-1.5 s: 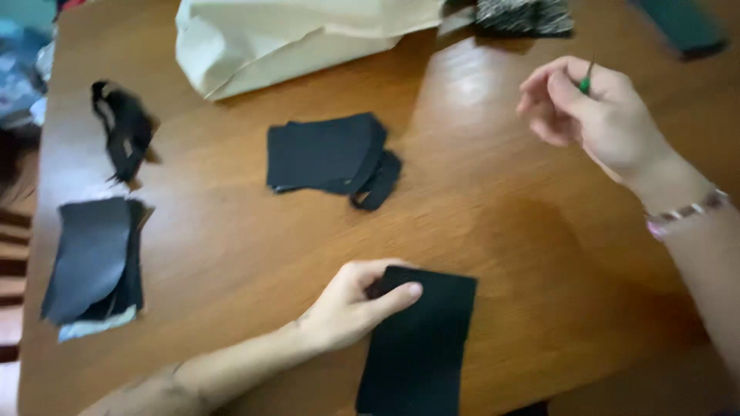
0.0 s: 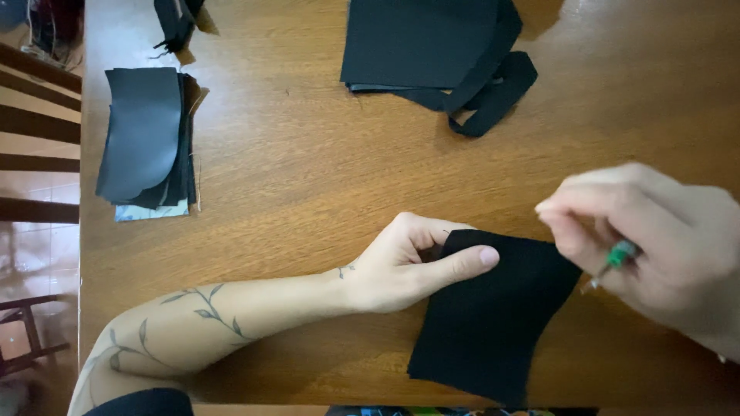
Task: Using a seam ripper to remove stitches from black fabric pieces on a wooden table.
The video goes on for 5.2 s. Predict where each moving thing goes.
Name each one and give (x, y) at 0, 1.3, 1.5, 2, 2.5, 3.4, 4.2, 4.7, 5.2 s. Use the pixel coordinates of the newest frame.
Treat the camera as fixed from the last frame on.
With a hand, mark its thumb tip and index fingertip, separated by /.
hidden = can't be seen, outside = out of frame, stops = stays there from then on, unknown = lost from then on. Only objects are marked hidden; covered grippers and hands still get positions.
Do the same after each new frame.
green-handled seam ripper: (616, 257) (624, 258) (606, 265) (623, 242) (604, 272) (580, 260) (578, 287) (604, 274) (596, 296)
black fabric panel: (491, 314) (495, 315) (489, 315) (493, 319) (489, 310) (486, 316) (483, 311) (477, 300) (458, 309)
left hand: (491, 258)/(464, 285) (490, 260)/(490, 283) (488, 261)/(514, 265) (488, 267)/(501, 286) (484, 257)/(508, 259) (487, 262)/(471, 289) (482, 258)/(492, 277) (484, 237)/(498, 247) (485, 251)/(507, 261)
right hand: (555, 211)/(550, 209) (553, 231)/(540, 223) (524, 248)/(529, 235) (569, 199)/(565, 209) (527, 241)/(533, 228) (552, 210)/(544, 220) (539, 249)/(540, 231) (540, 251)/(531, 237) (542, 261)/(507, 259)

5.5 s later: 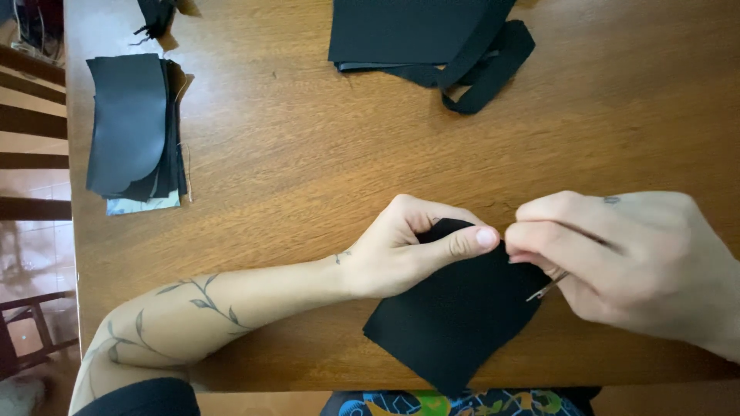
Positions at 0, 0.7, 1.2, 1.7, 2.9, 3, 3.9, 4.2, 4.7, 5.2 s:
green-handled seam ripper: (557, 277) (626, 261) (557, 291) (600, 273) (738, 126) (715, 158) (555, 271) (588, 228) (579, 250) (569, 273)
black fabric panel: (457, 300) (464, 289) (462, 295) (466, 292) (475, 290) (475, 288) (481, 300) (475, 300) (478, 291) (478, 292)
left hand: (490, 243)/(505, 257) (477, 210)/(476, 245) (478, 220)/(511, 234) (473, 219)/(505, 237) (487, 249)/(491, 240) (486, 243)/(498, 228) (496, 268)/(480, 269) (491, 263)/(510, 237) (490, 252)/(508, 235) (492, 253)/(486, 253)
right hand: (523, 242)/(516, 241) (547, 235)/(529, 228) (518, 238)/(515, 232) (574, 203)/(540, 234) (644, 89)/(650, 95) (604, 142)/(606, 146) (525, 217)/(542, 227) (570, 181)/(560, 195) (529, 238)/(511, 216) (525, 209)/(533, 216)

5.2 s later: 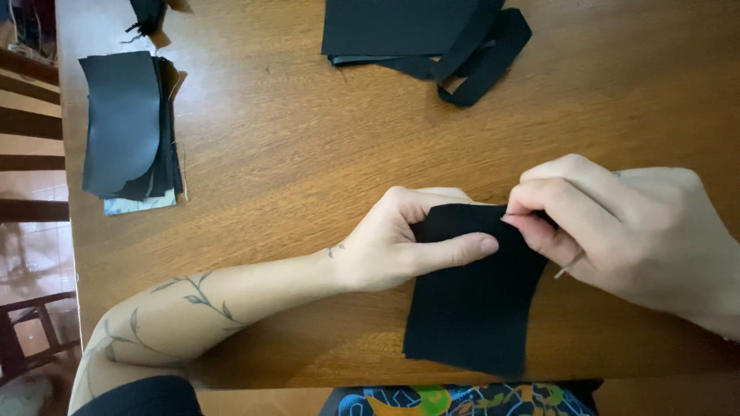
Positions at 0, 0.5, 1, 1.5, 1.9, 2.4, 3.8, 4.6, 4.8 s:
green-handled seam ripper: (569, 266) (648, 181) (734, 112) (586, 247) (577, 248) hidden (729, 97) (631, 162) (635, 177)
black fabric panel: (476, 287) (469, 287) (459, 303) (462, 318) (465, 304) (441, 338) (493, 290) (491, 296) (491, 281)
left hand: (490, 247)/(484, 247) (485, 249)/(488, 247) (483, 291)/(505, 256) (492, 304)/(481, 271) (491, 266)/(463, 269) (482, 309)/(511, 303) (491, 248)/(505, 248) (496, 258)/(477, 268) (491, 249)/(507, 244)
right hand: (523, 202)/(531, 209) (578, 123)/(583, 122) (656, 51)/(659, 62) (496, 261)/(482, 226) (533, 197)/(519, 223) (538, 191)/(488, 185) (628, 117)/(600, 116) (541, 159)/(541, 165) (542, 178)/(536, 184)

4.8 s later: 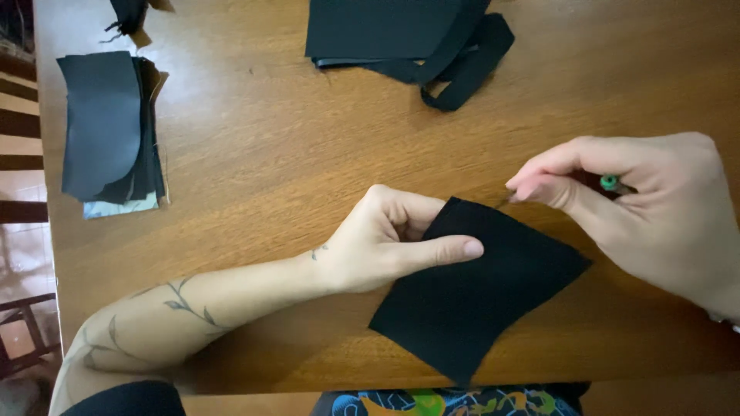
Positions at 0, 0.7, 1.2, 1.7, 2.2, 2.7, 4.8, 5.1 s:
green-handled seam ripper: (610, 183) (572, 222) (627, 200) (676, 175) (693, 189) (697, 170) hidden (603, 258)
black fabric panel: (472, 287) (463, 305) (466, 288) (464, 271) (464, 266) (469, 274) (438, 277) (416, 295)
left hand: (472, 255)/(488, 248) (474, 266)/(491, 252) (464, 248)/(488, 237) (449, 232)/(471, 228) (446, 225)/(462, 223) (453, 230)/(466, 233) (410, 249)/(455, 244) (419, 260)/(457, 237)
right hand: (521, 184)/(515, 189) (480, 246)/(487, 236) (529, 196)/(511, 191) (556, 186)/(549, 172) (569, 230)/(554, 184) (570, 181)/(570, 173) (603, 188)/(589, 167) (499, 286)/(491, 239)

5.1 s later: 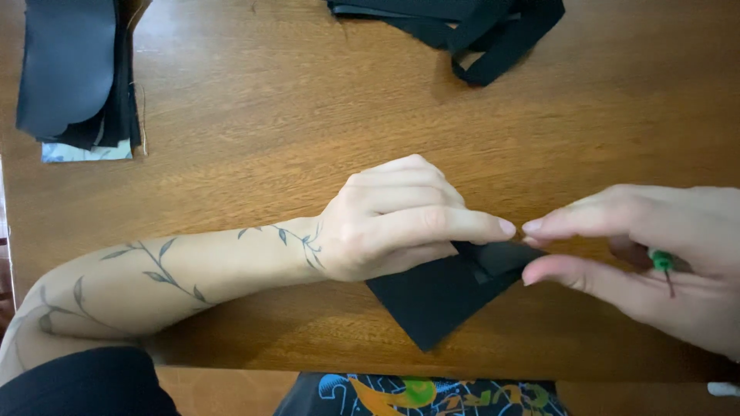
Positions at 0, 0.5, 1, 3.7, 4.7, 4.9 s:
green-handled seam ripper: (663, 261) (643, 229) (642, 240) (734, 109) outside (722, 174)
black fabric panel: (449, 283) (466, 279) (463, 296) (52, 64) stops
black fabric piece with strap: (445, 9) (445, 9) (445, 9) (445, 9) outside (583, 195)
left hand: (459, 244)/(502, 223) (448, 238)/(480, 244) (470, 260)/(505, 250) outside outside (541, 149)/outside
right hand: (531, 280)/(530, 228) (533, 226)/(530, 208) (518, 248)/(516, 200) (674, 105)/(666, 56) (696, 126)/(666, 95) (644, 200)/(621, 118)

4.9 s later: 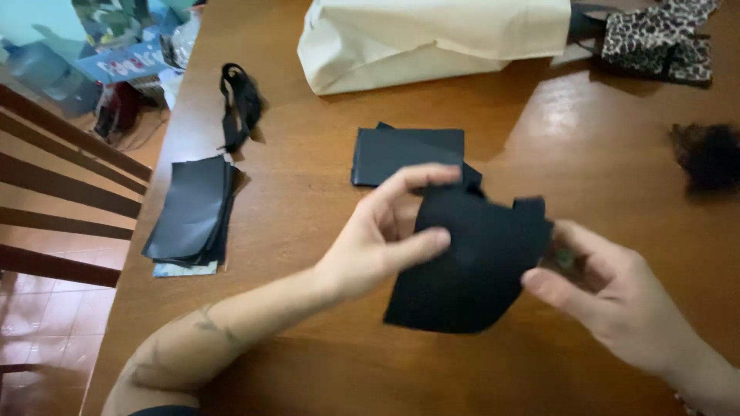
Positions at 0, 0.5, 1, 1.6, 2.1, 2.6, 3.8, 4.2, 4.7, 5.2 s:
green-handled seam ripper: (564, 259) (561, 276) (559, 291) (470, 356) (469, 351) (467, 356) (461, 345) (460, 342) (464, 331) (471, 352)
black fabric piece with strap: (468, 261) (442, 355) (442, 353) (434, 330) (435, 331) (435, 332) (432, 332) (431, 334) (433, 344) (434, 342)
left hand: (445, 241)/(455, 177) (441, 350)/(450, 328) (438, 352)/(449, 336) (428, 337)/(440, 322) (430, 343)/(442, 327) (430, 342)/(434, 336) (429, 339)/(437, 332) (425, 336)/(434, 331) (436, 361)/(445, 349) (428, 347)/(450, 323)
right hand: (528, 274)/(512, 231) (516, 359)/(517, 329) (548, 301)/(536, 270) (453, 375)/(469, 355) (456, 356)/(463, 347) (454, 356)/(473, 366) (460, 355)/(474, 363) (458, 355)/(472, 360) (466, 347)/(473, 343) (468, 355)/(488, 374)

